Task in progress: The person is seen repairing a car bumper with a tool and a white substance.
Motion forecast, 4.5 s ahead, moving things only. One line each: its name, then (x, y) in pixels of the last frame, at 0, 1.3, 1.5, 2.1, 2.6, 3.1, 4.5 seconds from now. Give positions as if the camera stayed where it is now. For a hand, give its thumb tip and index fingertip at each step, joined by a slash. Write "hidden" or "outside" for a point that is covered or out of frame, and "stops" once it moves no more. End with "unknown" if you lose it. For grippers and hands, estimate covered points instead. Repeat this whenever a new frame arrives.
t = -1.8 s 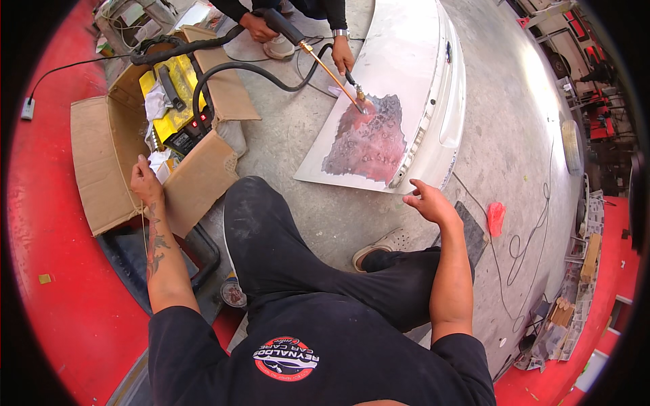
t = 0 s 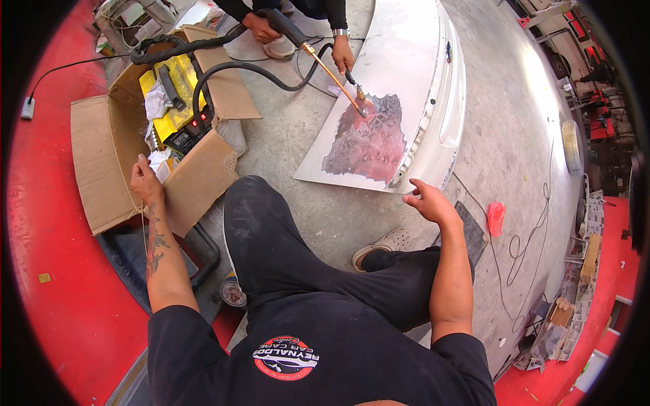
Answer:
right hand: (406, 198)/(414, 182) (406, 198)/(414, 181) (406, 198)/(414, 181) (380, 207)/(384, 189) (340, 179)/(348, 159) (342, 175)/(347, 155) (362, 224)/(368, 205)

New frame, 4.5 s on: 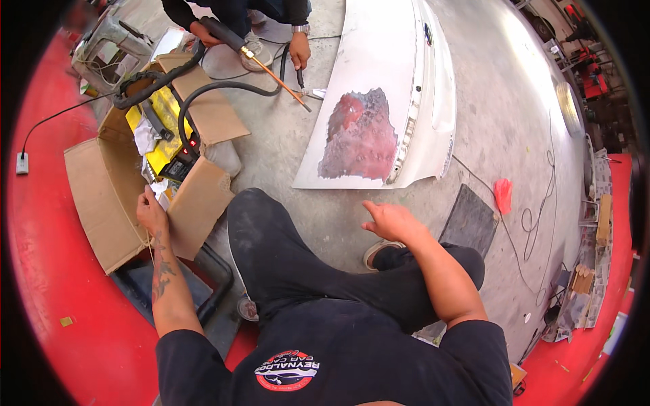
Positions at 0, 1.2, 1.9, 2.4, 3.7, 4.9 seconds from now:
right hand: (365, 225)/(369, 205) (351, 252)/(348, 234) (353, 233)/(357, 221) stops

